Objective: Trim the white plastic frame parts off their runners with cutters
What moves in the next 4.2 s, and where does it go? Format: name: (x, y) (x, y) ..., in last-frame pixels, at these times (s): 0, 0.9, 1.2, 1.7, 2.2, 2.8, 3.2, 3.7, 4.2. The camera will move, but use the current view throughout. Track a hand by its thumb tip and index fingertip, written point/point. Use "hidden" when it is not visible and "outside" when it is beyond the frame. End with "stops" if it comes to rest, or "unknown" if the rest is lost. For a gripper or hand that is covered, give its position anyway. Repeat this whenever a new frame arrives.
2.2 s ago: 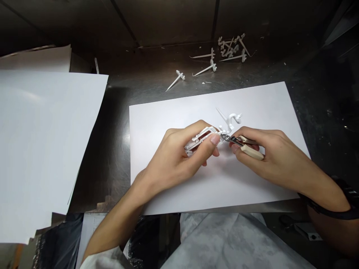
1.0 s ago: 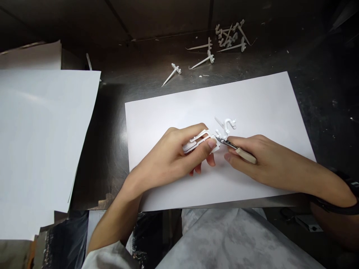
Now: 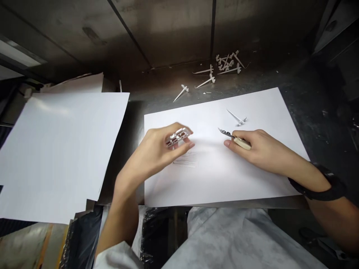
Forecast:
cutters with cream handles: (236, 139) (242, 132) (260, 130) (259, 136) (253, 120) (251, 120) (254, 118) (277, 122) hidden
white plastic frame: (178, 137) (173, 127) (194, 123) (193, 131) (200, 127) (199, 128) (198, 132) stops
white plastic frame: (184, 159) (201, 132) (227, 119) (230, 124) (223, 125) (222, 125) (226, 122) (280, 96) outside
left hand: (195, 147)/(192, 139) (199, 139)/(189, 127) (224, 136)/(213, 118) (222, 149)/(217, 121) (190, 109)/(213, 104) (189, 108)/(215, 106) (190, 116)/(212, 117) (195, 111)/(210, 120) (193, 115)/(207, 113)
right hand: (225, 142)/(241, 152) (227, 138)/(222, 129) (235, 132)/(236, 136) (233, 136)/(236, 139) (233, 128)/(236, 135) (233, 128)/(236, 134) (235, 126)/(236, 131) (267, 116)/(269, 128) (351, 92)/(349, 115)

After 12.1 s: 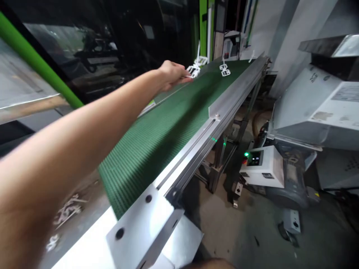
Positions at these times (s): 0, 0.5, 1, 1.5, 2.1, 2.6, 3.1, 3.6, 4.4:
white plastic frame: (192, 71) hidden outside outside outside outside outside outside hidden
white plastic frame: (201, 61) hidden outside outside outside hidden hidden outside outside
white S-shaped plastic runner: (197, 64) hidden outside outside outside outside outside outside outside

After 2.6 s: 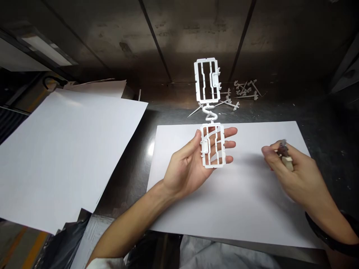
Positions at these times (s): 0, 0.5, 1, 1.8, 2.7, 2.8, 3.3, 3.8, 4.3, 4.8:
cutters with cream handles: (285, 155) (283, 153) (287, 152) (293, 147) (301, 149) (302, 149) (292, 150) (280, 153) (267, 163) (267, 164)
white plastic frame: (213, 146) (214, 149) (224, 163) (203, 162) (210, 169) (210, 169) (207, 164) (206, 164) (224, 163) (219, 153)
white plastic frame: (208, 81) (209, 80) (238, 96) (208, 100) (216, 101) (216, 100) (209, 105) (219, 102) (239, 105) (248, 88)
white S-shaped plastic runner: (210, 114) (211, 115) (229, 134) (206, 132) (212, 138) (211, 137) (208, 134) (214, 136) (231, 133) (229, 132)
left hand: (200, 128)/(226, 129) (203, 132)/(228, 133) (213, 146)/(234, 152) (199, 128)/(225, 150) (204, 133)/(242, 161) (202, 132)/(240, 156) (195, 133)/(232, 159) (211, 136)/(216, 161) (240, 160)/(234, 150) (237, 153)/(232, 150)
right hand: (263, 149)/(271, 164) (263, 149)/(260, 151) (266, 145)/(267, 159) (270, 145)/(265, 154) (273, 146)/(267, 151) (273, 147)/(267, 151) (267, 151)/(261, 153) (258, 166)/(252, 156) (247, 162)/(254, 166) (249, 162)/(261, 172)

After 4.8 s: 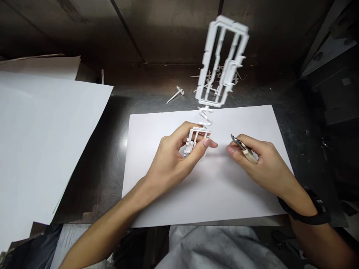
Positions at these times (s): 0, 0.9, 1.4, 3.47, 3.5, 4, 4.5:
cutters with cream handles: (244, 149) (236, 158) (234, 159) hidden hidden outside (145, 91)
white plastic frame: (195, 141) (195, 149) (196, 151) hidden hidden hidden (188, 175)
white plastic frame: (222, 62) (260, 112) (261, 117) (235, 138) (236, 137) (239, 134) hidden
white S-shaped plastic runner: (205, 117) (223, 135) (224, 138) hidden hidden hidden hidden
left hand: (213, 140)/(209, 137) (218, 150)/(214, 160) (218, 151)/(216, 164) (225, 144)/(225, 133) (227, 144)/(228, 134) (238, 141)/(234, 128) unknown
right hand: (227, 148)/(238, 157) (226, 161)/(229, 166) (225, 162)/(228, 167) unknown

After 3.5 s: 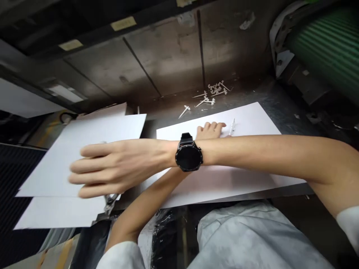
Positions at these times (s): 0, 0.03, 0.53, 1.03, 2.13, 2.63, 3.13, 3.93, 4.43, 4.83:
cutters with cream handles: (111, 203) (109, 205) (128, 177) (169, 107) (227, 130) (230, 125) (234, 118) (233, 129) (230, 135) (232, 136)
white plastic frame: (232, 129) (232, 128) (234, 125) hidden (202, 134) (205, 132) (203, 135) (200, 136) (200, 131) (201, 133)
white S-shaped plastic runner: hidden hidden hidden hidden (191, 115) (193, 114) (194, 119) (198, 118) (211, 119) (212, 121)
left hand: (225, 134)/(225, 128) (227, 134)/(227, 127) (234, 129)/(229, 122) unknown
right hand: (85, 183)/(118, 173) (85, 181)/(111, 175) (119, 150)/(125, 155) (180, 109)/(176, 105) (214, 135)/(219, 143) (216, 133)/(224, 142) (222, 130)/(221, 129) (223, 134)/(228, 141) (225, 140)/(228, 142) (226, 142)/(231, 144)

